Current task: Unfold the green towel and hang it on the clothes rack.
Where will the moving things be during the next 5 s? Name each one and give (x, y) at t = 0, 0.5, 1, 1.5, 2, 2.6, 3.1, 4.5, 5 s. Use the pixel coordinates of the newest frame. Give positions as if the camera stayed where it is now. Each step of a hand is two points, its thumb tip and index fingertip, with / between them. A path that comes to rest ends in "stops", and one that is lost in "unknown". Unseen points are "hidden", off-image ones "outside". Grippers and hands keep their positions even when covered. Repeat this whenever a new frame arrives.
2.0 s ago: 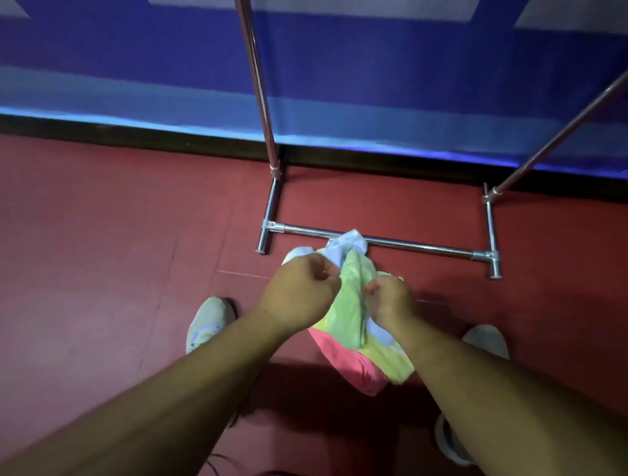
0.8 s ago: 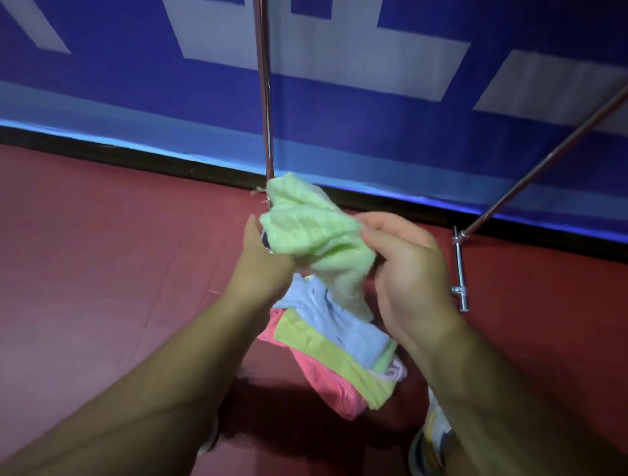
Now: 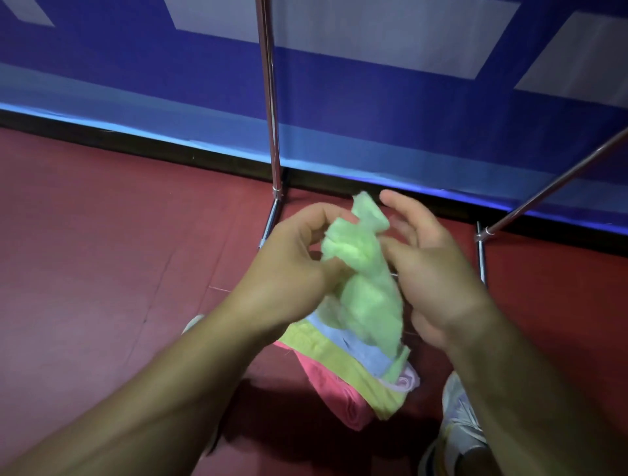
light green towel: (363, 275) (340, 255) (335, 259) (352, 271) (329, 291) (333, 278) (327, 266) (330, 264) (325, 254)
left hand: (348, 264)/(360, 230) (311, 234)/(326, 217) (308, 226)/(320, 211) (339, 235)/(368, 230) (301, 185)/(285, 235) (290, 228)/(300, 214) (313, 221)/(323, 220) (313, 199)/(323, 195) (283, 188)/(292, 181)
right hand: (365, 239)/(363, 205) (387, 211)/(377, 193) (381, 216)/(376, 205) (357, 220)/(359, 209) (348, 298)/(321, 274) (390, 245)/(376, 218) (360, 242)/(349, 233) (363, 263)/(374, 258) (394, 241)/(383, 240)

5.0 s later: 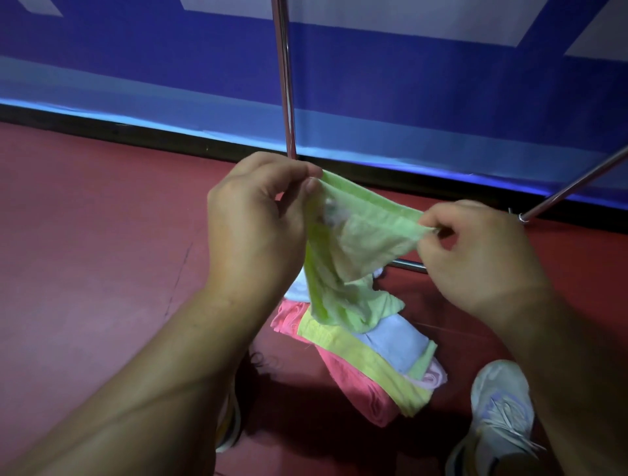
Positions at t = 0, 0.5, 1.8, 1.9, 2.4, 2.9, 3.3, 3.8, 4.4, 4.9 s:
light green towel: (353, 250) (373, 245) hidden hidden hidden hidden hidden hidden hidden hidden
right hand: (429, 234)/(416, 233) (463, 196)/(494, 153) unknown

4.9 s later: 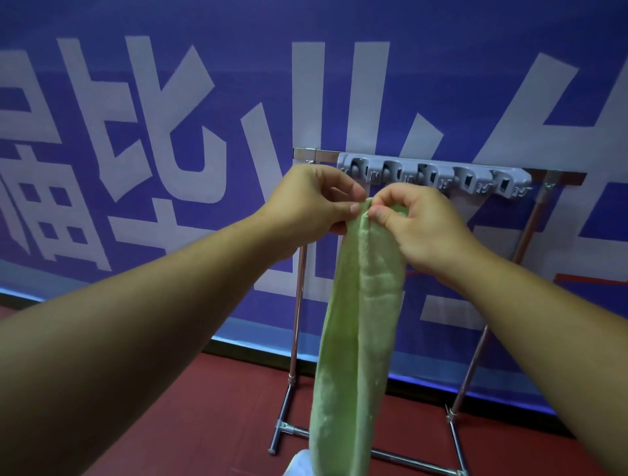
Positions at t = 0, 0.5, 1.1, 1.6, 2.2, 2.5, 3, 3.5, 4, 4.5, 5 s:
light green towel: (357, 334) (356, 340) (338, 296) (360, 313) (354, 317) (327, 319) (343, 288) (341, 234) (331, 227) (338, 245) (331, 242)
left hand: (356, 208)/(359, 205) (371, 209)/(369, 214) (338, 182)/(364, 181) (359, 200)/(354, 165) (338, 320)/(349, 335) (366, 261)/(372, 278) (357, 200)/(363, 208) (347, 156)/(354, 155) (346, 158)/(351, 159) (339, 176)/(346, 163) (331, 180)/(341, 169)
right hand: (368, 206)/(370, 213) (361, 196)/(361, 209) (360, 226)/(356, 226) (379, 182)/(367, 189) (417, 223)/(415, 218) (371, 278)/(355, 251) (359, 219)/(348, 231) (353, 189)/(351, 175) (348, 193)/(347, 170) (351, 203)/(350, 169) (340, 196)/(350, 179)

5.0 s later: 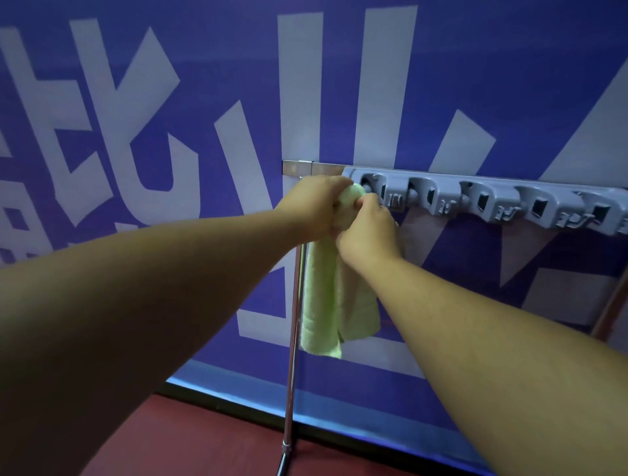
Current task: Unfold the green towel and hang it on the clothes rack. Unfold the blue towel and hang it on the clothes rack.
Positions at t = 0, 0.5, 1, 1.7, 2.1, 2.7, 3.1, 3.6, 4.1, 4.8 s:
left hand: (331, 206)/(346, 191) (337, 214)/(351, 192) (328, 255)/(325, 201) outside/(340, 475) outside outside outside outside outside outside
right hand: (344, 229)/(358, 204) (353, 225)/(364, 183) (354, 266)/(376, 229) outside/(386, 466) outside outside outside outside outside outside

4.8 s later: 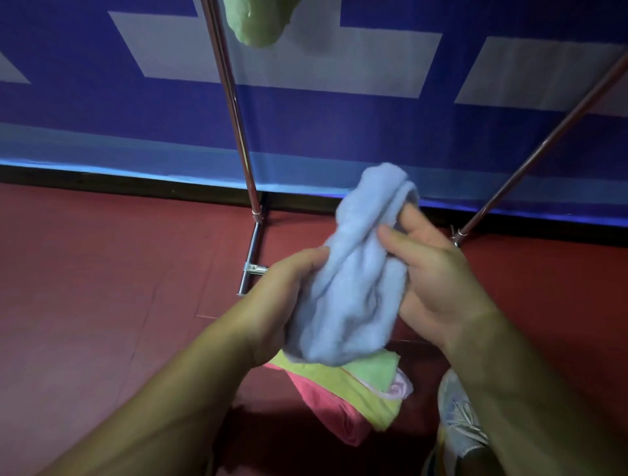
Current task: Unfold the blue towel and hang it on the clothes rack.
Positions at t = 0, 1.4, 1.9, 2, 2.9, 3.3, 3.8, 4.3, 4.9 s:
light blue towel: (353, 275) (328, 283) (322, 284) (321, 288) (317, 310) (311, 307) (303, 298) (316, 294) (314, 292)
left hand: (339, 260)/(357, 273) (310, 241)/(294, 264) (280, 257)/(299, 239) (280, 253)/(292, 226) (277, 278)/(295, 261) (278, 239)/(286, 224) (283, 249)/(290, 216) (302, 282)/(324, 235) (318, 241)/(331, 239)
right hand: (370, 231)/(356, 200) (365, 244)/(352, 223) (370, 256)/(358, 220) (373, 261)/(359, 222) (361, 265)/(344, 241) (338, 277)/(315, 258) (320, 263)/(311, 261) (338, 238)/(336, 232) (318, 243)/(321, 237)

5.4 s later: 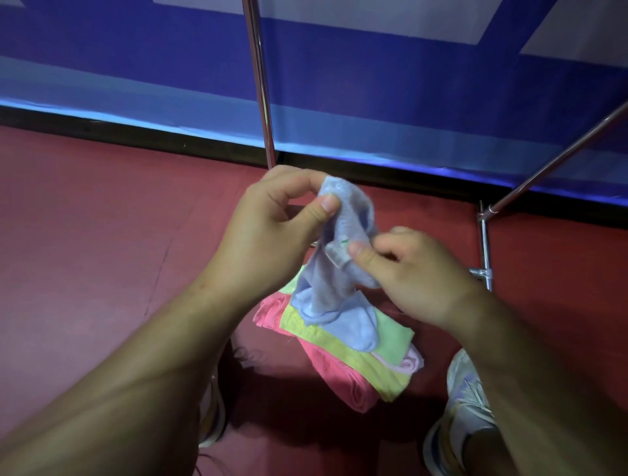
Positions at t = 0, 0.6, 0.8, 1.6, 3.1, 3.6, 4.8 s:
light blue towel: (337, 270) (335, 303) (338, 329) hidden hidden hidden hidden
left hand: (333, 194)/(345, 191) (333, 228)/(357, 222) (348, 232)/(376, 234) unknown
right hand: (349, 249)/(377, 276) (366, 285)/(358, 258) (364, 309)/(359, 296) unknown

